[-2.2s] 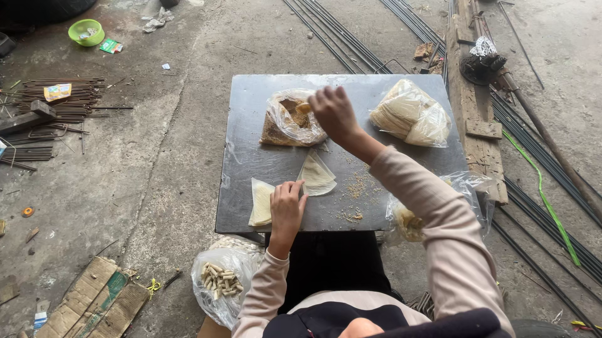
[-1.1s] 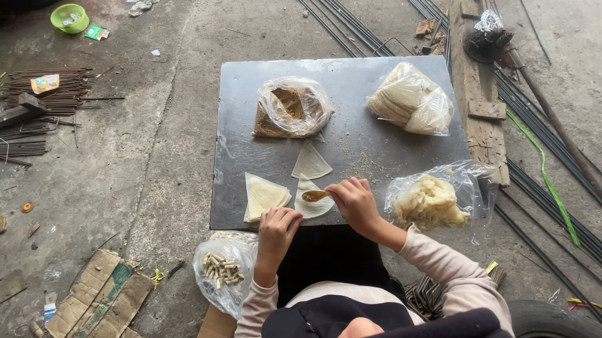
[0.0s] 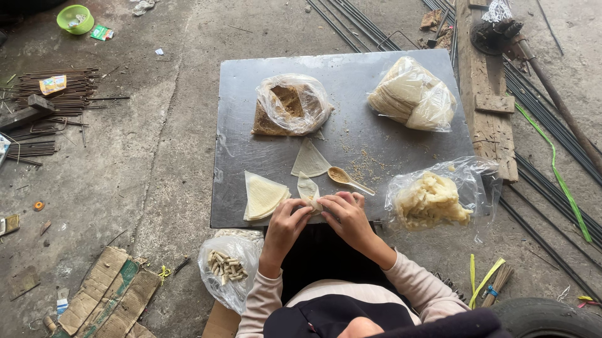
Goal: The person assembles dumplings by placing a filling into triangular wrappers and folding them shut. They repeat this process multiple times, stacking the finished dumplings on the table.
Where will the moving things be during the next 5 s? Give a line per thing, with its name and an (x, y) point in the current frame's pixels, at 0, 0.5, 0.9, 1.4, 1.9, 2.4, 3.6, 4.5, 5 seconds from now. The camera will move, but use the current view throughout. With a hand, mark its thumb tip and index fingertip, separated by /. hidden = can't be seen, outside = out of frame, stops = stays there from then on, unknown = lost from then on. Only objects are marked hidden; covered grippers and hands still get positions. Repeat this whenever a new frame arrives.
triangular dumpling wrapper: (309, 197) (310, 200) (309, 197) (310, 197) (309, 196) (309, 195) (309, 196) (311, 188) (244, 226)
left hand: (310, 216)/(310, 207) (305, 212)/(303, 208) (307, 216)/(306, 207) (304, 209)/(305, 203) (305, 207)/(304, 199) (305, 203)/(303, 198) (305, 202)/(303, 196) (310, 198)/(308, 184) (246, 234)/(241, 225)
right hand: (323, 214)/(320, 200) (315, 213)/(317, 208) (312, 209)/(312, 206) (312, 212)/(310, 203) (311, 207)/(310, 200) (311, 207)/(309, 196) (311, 203)/(311, 196) (316, 196)/(315, 180) (354, 191)/(361, 181)

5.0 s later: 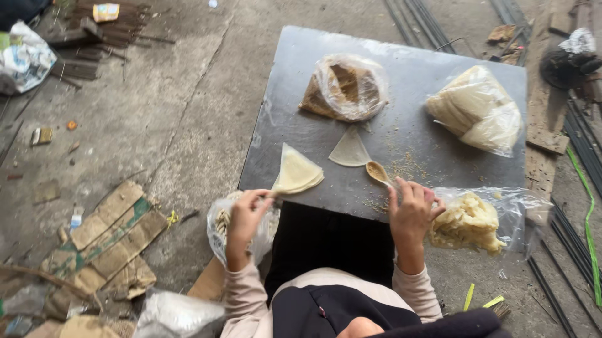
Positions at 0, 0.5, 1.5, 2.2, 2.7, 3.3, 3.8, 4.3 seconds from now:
small plastic spoon: (384, 178) (394, 177) (360, 86) (362, 168) (369, 168) (377, 168) stops
triangular dumpling wrapper: (270, 194) (221, 220) hidden hidden hidden hidden hidden hidden
triangular dumpling wrapper: (349, 150) (349, 150) (358, 134) (352, 181) (346, 184) (344, 184) (343, 181) (342, 178)
left hand: (270, 203)/(267, 194) (229, 218)/(224, 215) (353, 136)/(351, 135) (341, 197)/(340, 194) (333, 198)/(338, 193) (334, 203)/(339, 195) (336, 209)/(343, 196) (336, 209)/(340, 198)
right hand: (389, 188)/(399, 180) (403, 181)/(408, 181) (372, 81)/(369, 86) (380, 165)/(372, 161) (374, 198)/(368, 188) (362, 206)/(366, 200) (355, 194)/(365, 191) (349, 195)/(355, 191)

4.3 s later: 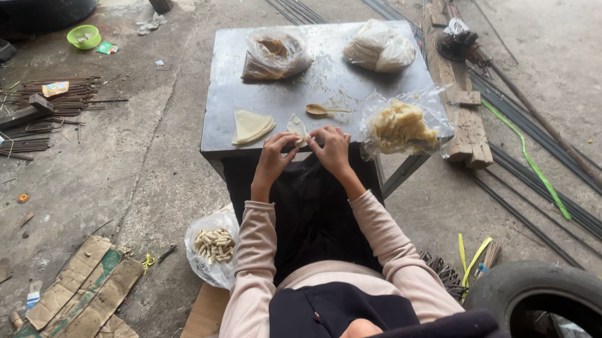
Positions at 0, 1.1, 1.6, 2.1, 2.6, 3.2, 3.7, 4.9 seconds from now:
clear bag of finished dumplings: (214, 247) (214, 247) (214, 247) (214, 247) (211, 228) (213, 226) (204, 235) (210, 246)
gray metal table: (318, 86) (318, 86) (318, 86) (318, 86) (318, 86) (318, 86) (318, 86) (328, 96)
left hand: (297, 153)/(297, 139) (299, 150)/(298, 139) (280, 152)/(275, 141) (231, 179)/(206, 164) (238, 201)/(207, 197) (181, 217)/(191, 218) (186, 222)/(187, 226) (244, 173)/(239, 170)
right hand: (306, 141)/(311, 138) (318, 145)/(326, 134) (371, 151)/(363, 151) (374, 182)/(377, 170) (376, 177)/(376, 182) (373, 183)/(375, 178) (363, 174)/(364, 171) (362, 165)/(366, 164)

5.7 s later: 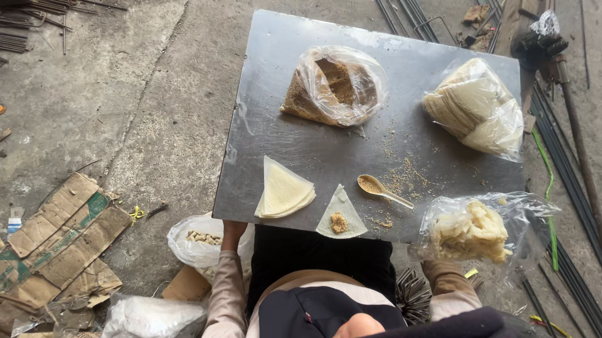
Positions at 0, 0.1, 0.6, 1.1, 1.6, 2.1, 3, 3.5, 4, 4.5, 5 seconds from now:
triangular dumpling wrapper: (340, 216) (340, 216) (340, 216) (349, 220) (354, 218) (352, 221) (351, 214) (345, 201) (345, 201) (345, 199) (343, 196)
gray metal table: (376, 136) (375, 140) (373, 133) (389, 143) stops
left hand: (254, 205)/(245, 192) (255, 208)/(245, 194) (244, 224)/(233, 217) (334, 255)/(331, 243) (338, 247)/(337, 243) (344, 253)/(356, 245) (351, 250)/(350, 244) (346, 225)/(342, 221) (348, 233)/(346, 226) (348, 230)/(342, 225) (345, 225)/(344, 214)
right hand: (412, 230)/(417, 234) (413, 227)/(418, 231) (409, 221)/(416, 226) (377, 268)/(380, 264) (378, 250)/(384, 242) (373, 252)/(382, 242) (359, 250)/(361, 240) (355, 222)/(356, 219) (353, 218)/(356, 214) (352, 222)/(353, 218) (347, 219)/(352, 214)

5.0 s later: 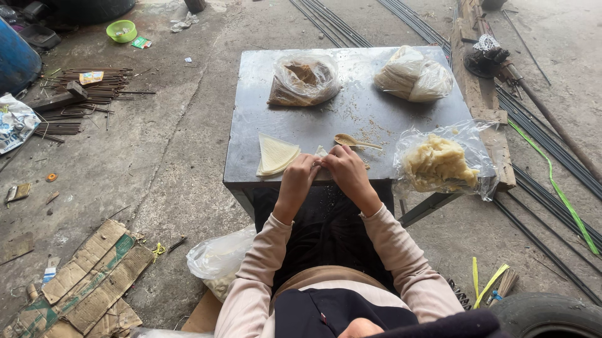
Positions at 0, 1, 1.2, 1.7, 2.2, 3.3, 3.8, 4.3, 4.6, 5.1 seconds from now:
triangular dumpling wrapper: (321, 156) (319, 154) (319, 154) (317, 152) (317, 143) hidden hidden hidden hidden hidden
clear bag of finished dumplings: (220, 264) (220, 264) (220, 264) (220, 264) (220, 264) (232, 264) (230, 260) (226, 260) (229, 259) (216, 251)
left hand: (320, 166)/(318, 158) (318, 158)/(316, 153) (318, 159)/(316, 152) (316, 158)/(315, 149) (318, 154)/(316, 142) (214, 262)/(211, 275) (254, 269)/(251, 266) (244, 246)/(244, 242) (272, 230)/(275, 231) (238, 214)/(240, 211)
right hand: (322, 162)/(325, 160) (322, 159)/(320, 149) (325, 158)/(322, 150) (322, 153)/(321, 144) (323, 145)/(320, 142) (322, 170)/(316, 159) (316, 172)/(309, 163) (313, 176)/(306, 167) (312, 177)/(304, 169) (283, 174)/(279, 166)

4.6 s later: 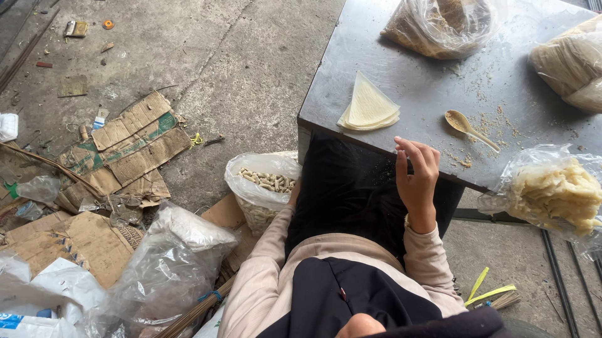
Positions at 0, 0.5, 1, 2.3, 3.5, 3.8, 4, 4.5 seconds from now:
small plastic spoon: (468, 128) (468, 128) (466, 127) (525, 121) stops
stack of triangular wrappers: (369, 106) (367, 110) (377, 110) (377, 110) (379, 119) (353, 109) stops
triangular dumpling wrapper: hidden hidden hidden (460, 61) (445, 106) stops
triangular dumpling wrapper: hidden hidden hidden hidden (442, 76) (439, 91) (438, 90) (433, 95)
left hand: (313, 175)/(315, 177) (291, 153)/(293, 149) (365, 130)/(367, 113) (386, 128)/(388, 103) (391, 114)/(396, 93) (409, 109)/(412, 102) (409, 102)/(409, 97) (405, 103)/(422, 80)
right hand: (400, 150)/(397, 139) (366, 134)/(366, 123) (472, 128)/(485, 111) (463, 66)/(468, 66) (444, 94)/(449, 93) (444, 116)/(450, 115) (442, 121)/(447, 115) (442, 118)/(443, 111)

